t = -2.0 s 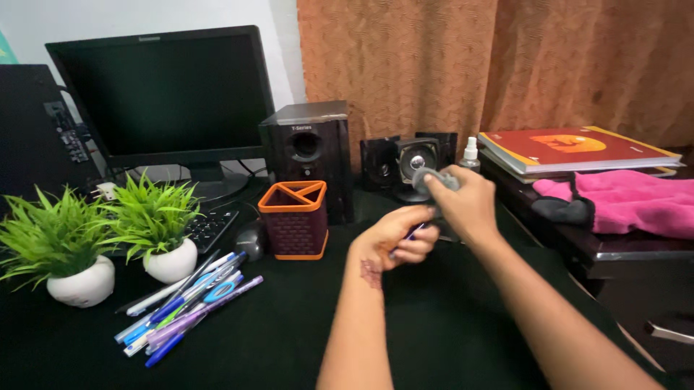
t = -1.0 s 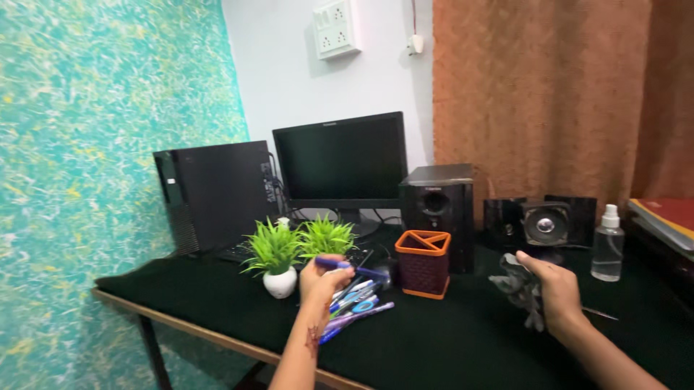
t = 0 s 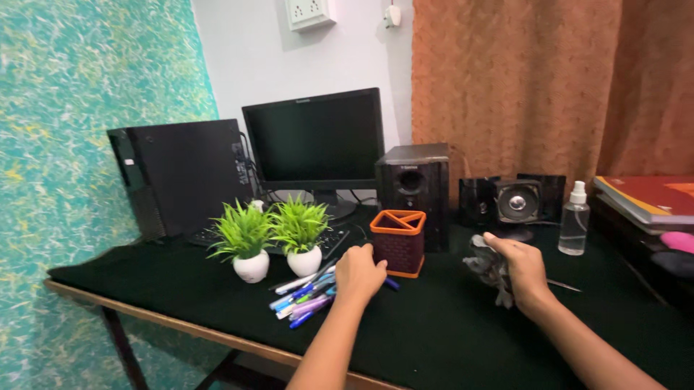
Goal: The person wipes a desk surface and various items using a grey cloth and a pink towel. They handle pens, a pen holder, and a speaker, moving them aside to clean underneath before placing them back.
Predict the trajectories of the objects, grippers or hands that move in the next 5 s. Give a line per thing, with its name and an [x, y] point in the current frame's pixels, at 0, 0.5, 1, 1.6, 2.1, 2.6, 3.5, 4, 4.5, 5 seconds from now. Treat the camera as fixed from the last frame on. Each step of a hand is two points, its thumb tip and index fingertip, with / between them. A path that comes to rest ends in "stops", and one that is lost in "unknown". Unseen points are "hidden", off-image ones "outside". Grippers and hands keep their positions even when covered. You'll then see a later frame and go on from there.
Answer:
grey cloth: [490, 268] [484, 261] [513, 261] [526, 271] [477, 261] [445, 225] [493, 248] [463, 225] [519, 231] [500, 257]
dark blue pen: [385, 281] [363, 271] [344, 263] [323, 264] stops
small green-handled scissors: [558, 284] [558, 284] [558, 284] hidden hidden hidden [454, 233] [482, 251] [517, 274] [384, 227]
left hand: [385, 263]/[370, 258] [368, 233]/[358, 226] [331, 277]/[338, 265] [493, 245]/[487, 245] [450, 230]/[464, 232] [433, 223]/[452, 221] [449, 230]/[448, 224] [444, 218]/[469, 206] [531, 251]/[524, 234] [390, 233]/[396, 224]
right hand: [489, 236]/[483, 250] [482, 229]/[478, 244] [507, 232]/[505, 251] [529, 284]/[531, 263] [470, 256]/[470, 255] [443, 247]/[438, 221] [498, 246]/[489, 232] [468, 225]/[465, 205] [548, 210]/[553, 231] [515, 225]/[526, 252]

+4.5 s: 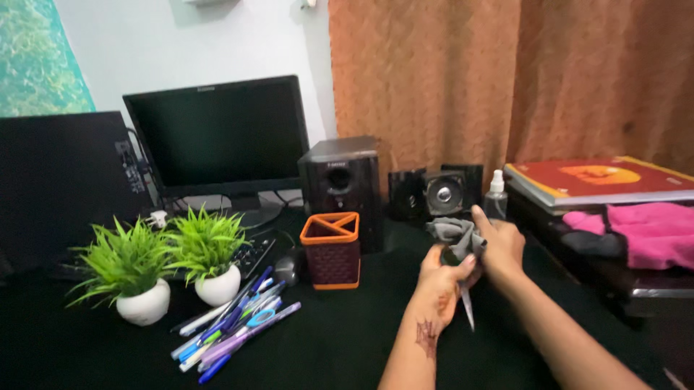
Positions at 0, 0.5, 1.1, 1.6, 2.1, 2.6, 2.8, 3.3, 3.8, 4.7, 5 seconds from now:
grey cloth: [458, 238] [452, 278] [446, 283] [444, 248] [447, 257] stops
pink and grey towel: [633, 234] [633, 234] [633, 234] [633, 234] [633, 234] outside [526, 284] [472, 317] [453, 315] [526, 314] [466, 313]
maroon and orange pen holder: [332, 250] [332, 250] [332, 250] [332, 250] [342, 251] [384, 289] [392, 293] [407, 313] [379, 316] [381, 306] [381, 322]
small green-handled scissors: [463, 287] [313, 271] [261, 326] [253, 340] [242, 359] stops
left hand: [471, 258]/[461, 240] [323, 259]/[329, 248] [263, 324]/[279, 293] [261, 331]/[277, 294] [346, 265]/[349, 231] [383, 255]/[374, 234] [376, 250]/[372, 237] [400, 246]/[396, 248] [406, 240]/[402, 242] [374, 281]/[384, 260] [330, 296]/[349, 290]
right hand: [480, 212]/[483, 232] [454, 233]/[466, 259] [445, 240]/[456, 262] [463, 220]/[436, 230] [514, 212]/[553, 195] [652, 191]/outside [515, 191]/[558, 171] [429, 269]/[440, 249] [485, 359]/[452, 328] [523, 249]/[505, 228] [461, 264]/[463, 233]

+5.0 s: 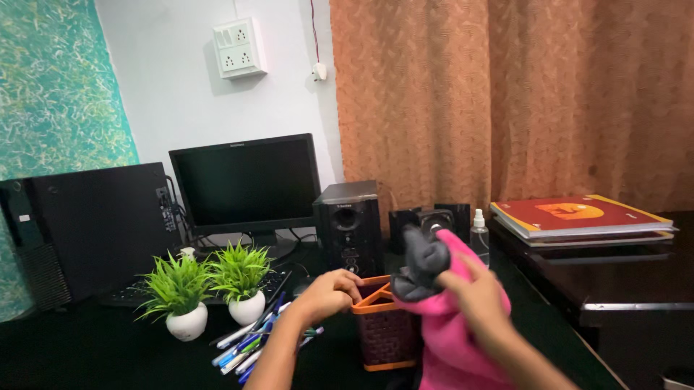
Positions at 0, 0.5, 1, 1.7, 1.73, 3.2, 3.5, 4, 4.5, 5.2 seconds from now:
pink and grey towel: [450, 314] [453, 322] [430, 316] [411, 310] [414, 311] [404, 304] [410, 317] [451, 309] [436, 319] [431, 314]
maroon and orange pen holder: [386, 325] [363, 311] [367, 324] hidden hidden [345, 313] [341, 317] [375, 300] [369, 315] [360, 294]
left hand: [345, 305]/[361, 300] [376, 327]/[357, 255] [370, 317]/[361, 279] [347, 282]/[343, 277] [349, 280]/[343, 273] [358, 312]/[347, 250] [364, 312]/[352, 248] [368, 326]/[381, 257] [365, 325]/[386, 252] [336, 265]/[335, 272]
right hand: [444, 276]/[446, 253] [422, 327]/[408, 295] [369, 275]/[373, 274] [372, 344]/[360, 301] [376, 344]/[362, 303] [365, 271]/[375, 251] [372, 297]/[372, 272] [442, 267]/[436, 233] [420, 310]/[397, 284] [399, 280]/[394, 251]

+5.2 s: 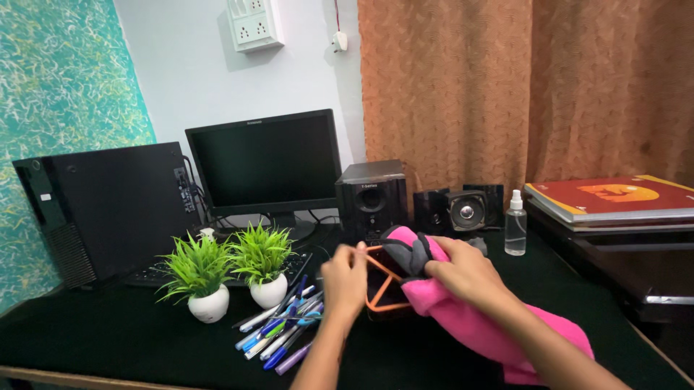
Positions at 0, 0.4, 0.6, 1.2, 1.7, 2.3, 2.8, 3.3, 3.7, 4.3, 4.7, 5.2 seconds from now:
pink and grey towel: [477, 309] [466, 296] [463, 308] [483, 303] [510, 312] [501, 333] [494, 337] [501, 309] [451, 276] [404, 271] [609, 272] [605, 259]
maroon and orange pen holder: [387, 282] [374, 282] [374, 305] [376, 292] [396, 287] [395, 278] [389, 276] [387, 273] [390, 251] [388, 213] [479, 238] [509, 244]
left hand: [361, 250]/[359, 258] [351, 263]/[361, 238] [378, 250]/[386, 240] [393, 250]/[395, 238] [391, 259]/[399, 248] [402, 254]/[409, 244] [399, 255]/[404, 246] [382, 246]/[386, 234] [380, 241]/[383, 220] [359, 234]/[352, 220] [440, 225]/[439, 217] [478, 219]/[462, 224]
right hand: [432, 268]/[425, 237] [447, 263]/[424, 223] [418, 299]/[396, 266] [427, 324]/[408, 281] [485, 282]/[470, 256] [426, 340]/[412, 308] [434, 332]/[400, 285] [480, 291]/[457, 262] [442, 217]/[442, 211] [422, 263]/[440, 243] [652, 235]/[649, 242] [623, 227]/[610, 233]

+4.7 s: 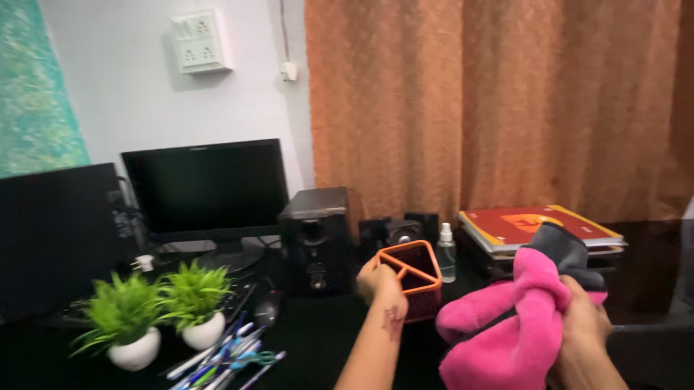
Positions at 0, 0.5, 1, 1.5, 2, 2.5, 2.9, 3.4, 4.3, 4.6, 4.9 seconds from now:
pink and grey towel: [518, 320] [511, 313] [348, 316] [330, 350] [271, 331] [338, 319] [350, 321] stops
maroon and orange pen holder: [412, 280] [446, 276] [446, 285] [446, 285] [446, 285] [446, 285] [445, 281] [436, 304] [442, 327] stops
small green-handled scissors: [249, 360] [249, 360] [261, 353] [273, 345] [293, 282] [314, 217] [392, 241] [407, 250] [433, 266] [445, 258] [441, 263]
left hand: [380, 262]/[380, 252] [421, 249]/[406, 254] [282, 332]/[283, 326] [260, 349]/[260, 346] [302, 320]/[310, 314] [315, 222]/[318, 217] [393, 239]/[398, 248] [409, 290]/[390, 282] [426, 269]/[430, 255] [428, 268]/[434, 245] [427, 256]/[431, 239]
right hand: [560, 275]/[559, 280] [536, 269]/[526, 274] [356, 277]/[370, 260] [346, 298]/[353, 294] [290, 326]/[303, 288] [371, 293]/[367, 299] [450, 285]/[456, 259] [399, 319]/[423, 311] [455, 245]/[452, 243] [442, 271]/[445, 248] [455, 271]/[457, 265]

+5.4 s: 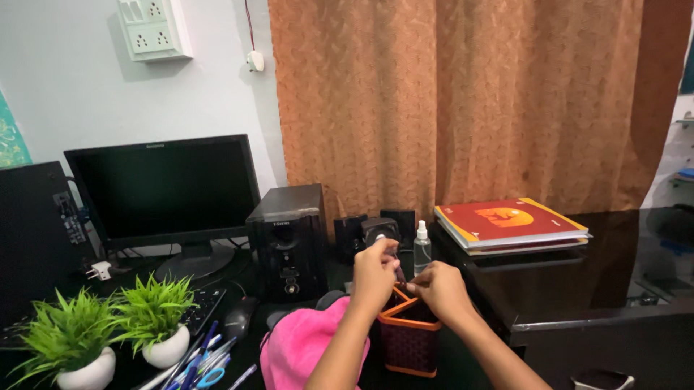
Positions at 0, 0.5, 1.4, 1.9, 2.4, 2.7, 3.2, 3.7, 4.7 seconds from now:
pink and grey towel: [309, 344] [309, 344] outside outside outside outside [225, 377] [250, 358] [348, 256]
dark blue pen: hidden hidden hidden hidden hidden hidden hidden [209, 311] [345, 167]
left hand: [395, 262]/[395, 245] [314, 272]/[315, 260] [196, 376]/[185, 367] [180, 367]/[186, 355] [186, 367]/[191, 362] [186, 353]/[182, 340] [232, 272]/[248, 261] [161, 268]/[186, 261] [334, 137]/[331, 135]
right hand: [409, 290]/[413, 281] [333, 287]/[338, 277] [289, 377]/[290, 340] [292, 389]/[298, 349] outside/[292, 354] [291, 359]/[290, 337] [209, 320]/[232, 273] [267, 328]/[279, 311] [348, 182]/[353, 159]

